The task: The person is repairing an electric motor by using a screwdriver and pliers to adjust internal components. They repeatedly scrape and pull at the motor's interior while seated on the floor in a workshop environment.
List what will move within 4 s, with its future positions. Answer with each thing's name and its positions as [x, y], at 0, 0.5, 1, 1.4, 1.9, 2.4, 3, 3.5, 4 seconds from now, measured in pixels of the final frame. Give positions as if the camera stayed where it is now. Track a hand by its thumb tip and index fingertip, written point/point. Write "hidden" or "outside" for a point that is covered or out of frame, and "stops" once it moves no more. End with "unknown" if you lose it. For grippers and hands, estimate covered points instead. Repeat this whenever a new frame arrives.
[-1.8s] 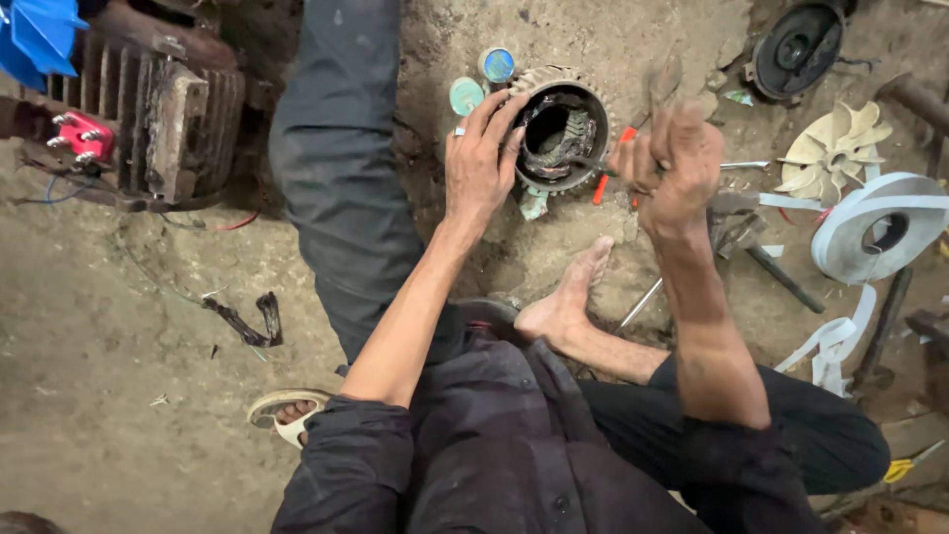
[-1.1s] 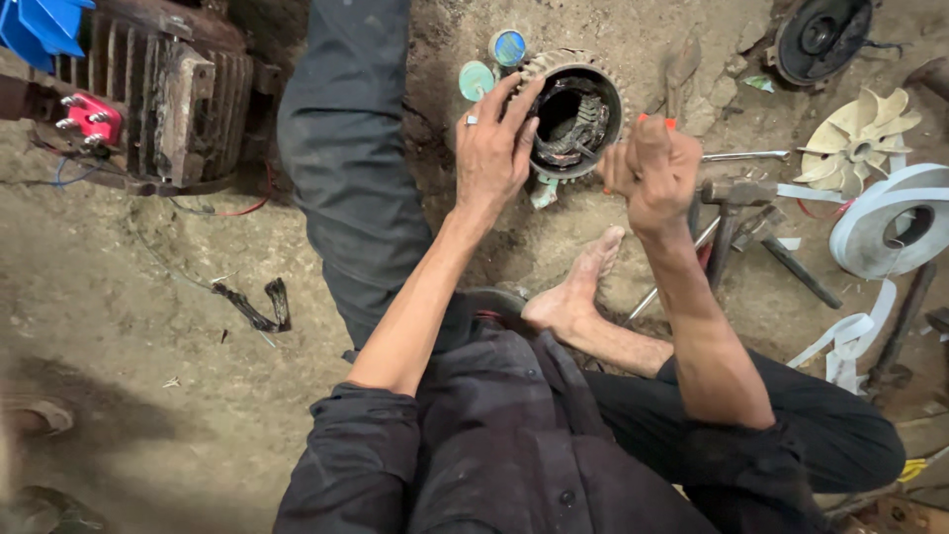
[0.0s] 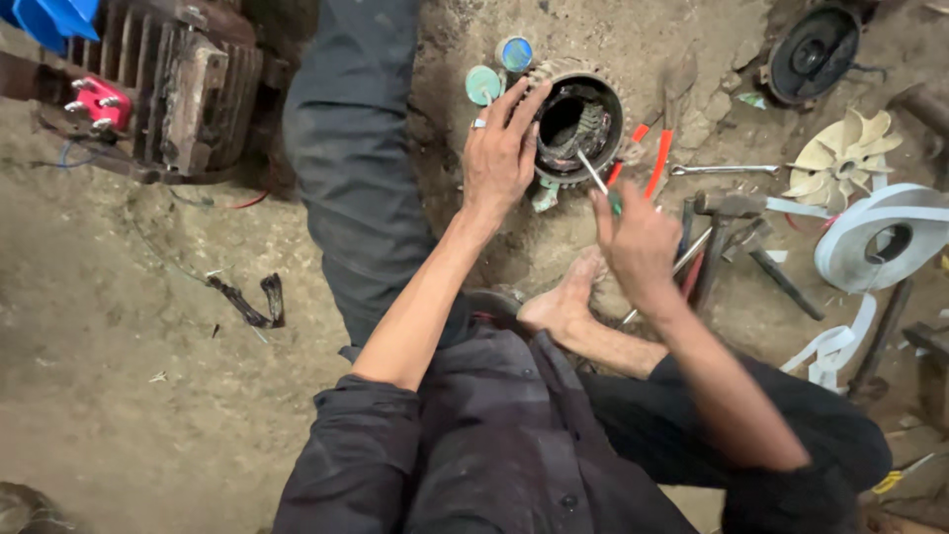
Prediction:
green-handled screwdriver: [607, 191] [620, 179] [613, 162] [595, 154] [579, 164] [566, 173] [623, 166] [691, 159] [684, 234]
ribbed motor stator with capacitors: [569, 126] [554, 108] [558, 113] [559, 107] [564, 106] [556, 121] [565, 154] [575, 123] [578, 118]
left hand: [532, 129]/[542, 85] [568, 155]/[552, 143] [563, 147]/[553, 136] [562, 146]/[553, 132] [548, 145]/[559, 116] [535, 113]/[540, 90] [474, 138]/[475, 107] [571, 161]/[562, 146] [598, 186]/[552, 120]
right hand: [590, 194]/[610, 197] [610, 178]/[629, 181] [601, 163]/[618, 163] [592, 162]/[614, 163] [567, 169]/[586, 171] [552, 185]/[571, 173] [564, 127]/[564, 128] [672, 171]/[689, 151] [684, 252]/[704, 248]

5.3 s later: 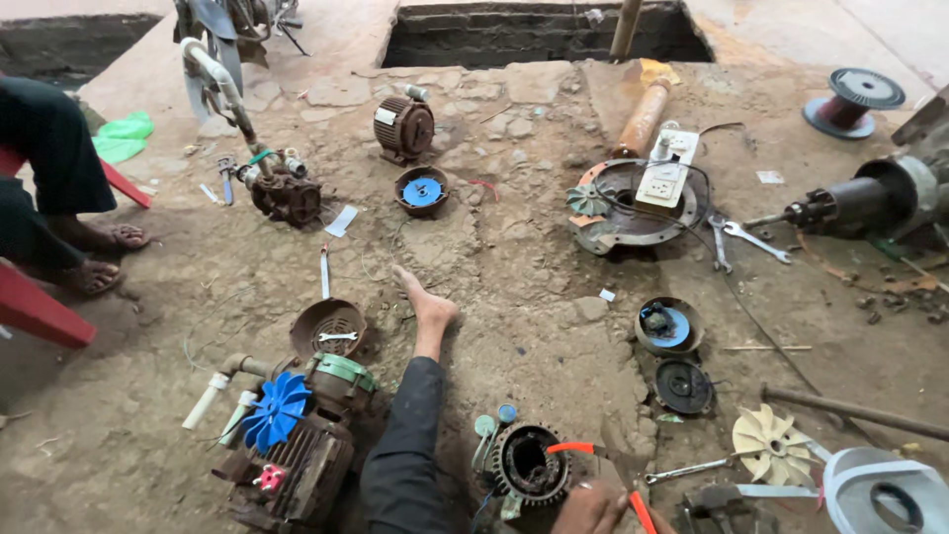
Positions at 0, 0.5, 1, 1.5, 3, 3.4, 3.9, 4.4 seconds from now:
orange-handled pliers: [611, 467] [596, 498] [602, 517] [598, 528] [583, 499] [565, 480] [536, 449] [551, 453]
left hand: [628, 503]/[627, 497] [572, 490]/[566, 462] [594, 525]/[590, 512] outside [589, 513]/[601, 509] [581, 498]/[594, 498] [552, 484]/[568, 505] [556, 430]/[567, 422]
right hand: [634, 486]/[629, 490] [623, 495]/[619, 491] outside/[623, 525] [620, 525]/[614, 529] [576, 454]/[578, 471] [557, 437]/[565, 439] [576, 443]/[577, 460] [570, 427]/[570, 450]

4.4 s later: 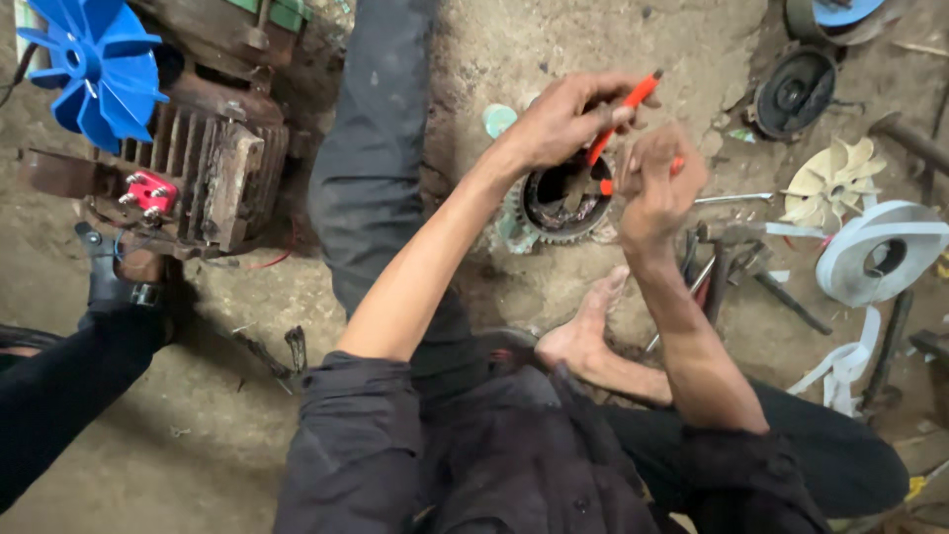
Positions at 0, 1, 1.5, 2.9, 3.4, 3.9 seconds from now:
left hand: [619, 119]/[639, 104] [601, 136]/[607, 121] [604, 192]/[592, 150] outside outside outside
right hand: [671, 144]/[641, 170] [640, 119]/[631, 84] [652, 87]/[623, 84] outside unknown

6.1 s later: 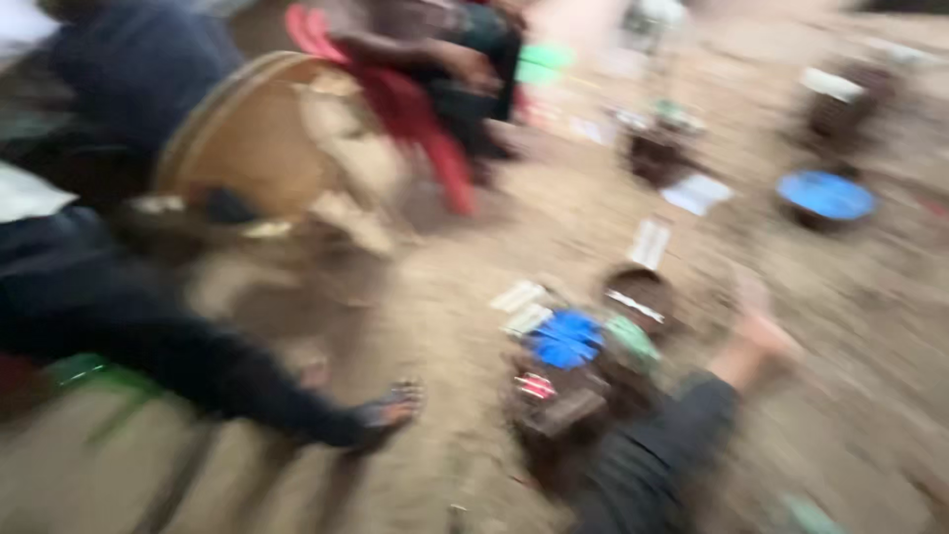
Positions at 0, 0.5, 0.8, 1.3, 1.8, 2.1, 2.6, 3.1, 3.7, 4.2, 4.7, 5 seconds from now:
left hand: [763, 489]/[790, 514] outside outside outside outside outside outside outside outside outside outside outside
right hand: [756, 447]/[758, 443] outside outside outside outside outside outside outside outside outside outside outside

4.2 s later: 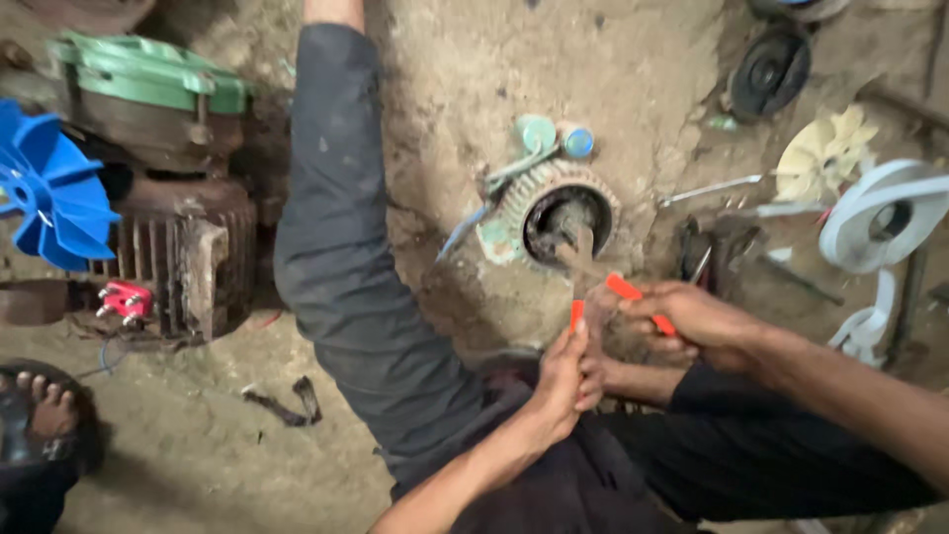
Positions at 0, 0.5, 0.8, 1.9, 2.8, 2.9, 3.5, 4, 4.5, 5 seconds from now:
orange-handled pliers: [595, 289] [584, 282] [585, 295] [660, 365] [682, 211] stops
left hand: [581, 321]/[587, 339] [569, 298]/[586, 321] [570, 301]/[598, 298] [557, 310]/[549, 292] [576, 232]/[575, 217] [579, 234]/[575, 220] [553, 224]/[531, 211] [499, 217]/[496, 198] [523, 207]/[503, 187] [539, 245]/[528, 235]
right hand: [627, 308]/[611, 308] [596, 291]/[600, 309] [597, 307]/[587, 311] [643, 382]/[637, 386] [574, 236]/[584, 205] [573, 234]/[581, 211] [554, 216]/[566, 206] [481, 203]/[494, 179] [529, 207]/[544, 184] [566, 230]/[569, 214]

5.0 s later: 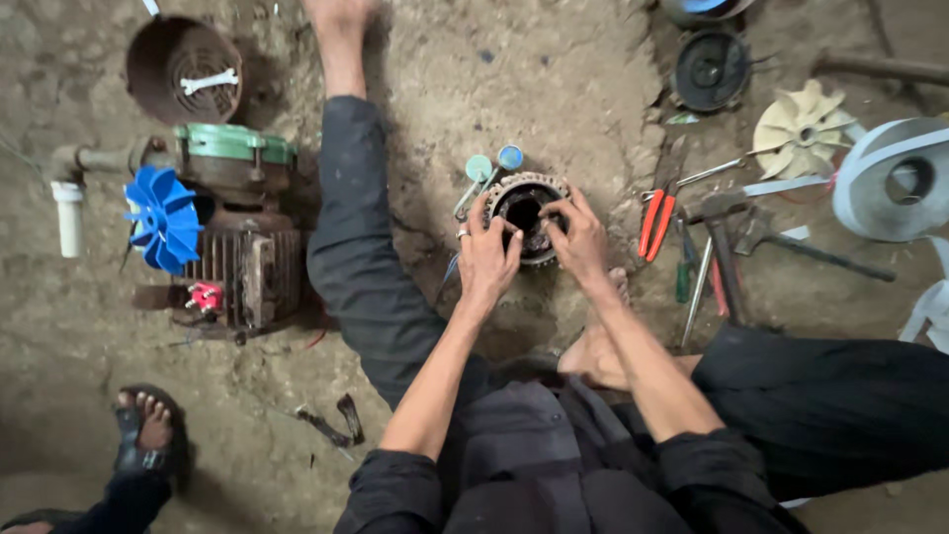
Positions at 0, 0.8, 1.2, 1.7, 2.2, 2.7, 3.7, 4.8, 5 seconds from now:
green-handled screwdriver: [682, 271] [682, 271] [687, 281] [635, 274] [557, 265] [545, 244] [551, 262] [560, 286] [550, 282]
left hand: [521, 235]/[511, 229] [475, 276]/[479, 267] [474, 269]/[477, 260] [509, 278]/[468, 243] [519, 278]/[470, 236] stops
right hand: [548, 226]/[549, 212] [721, 275]/[732, 265] [685, 283]/[699, 276] [628, 294]/[634, 271] [573, 297]/[567, 272] [569, 270]/[557, 254] [569, 292]/[559, 269] [567, 303]/[568, 281] [567, 303]/[562, 279]

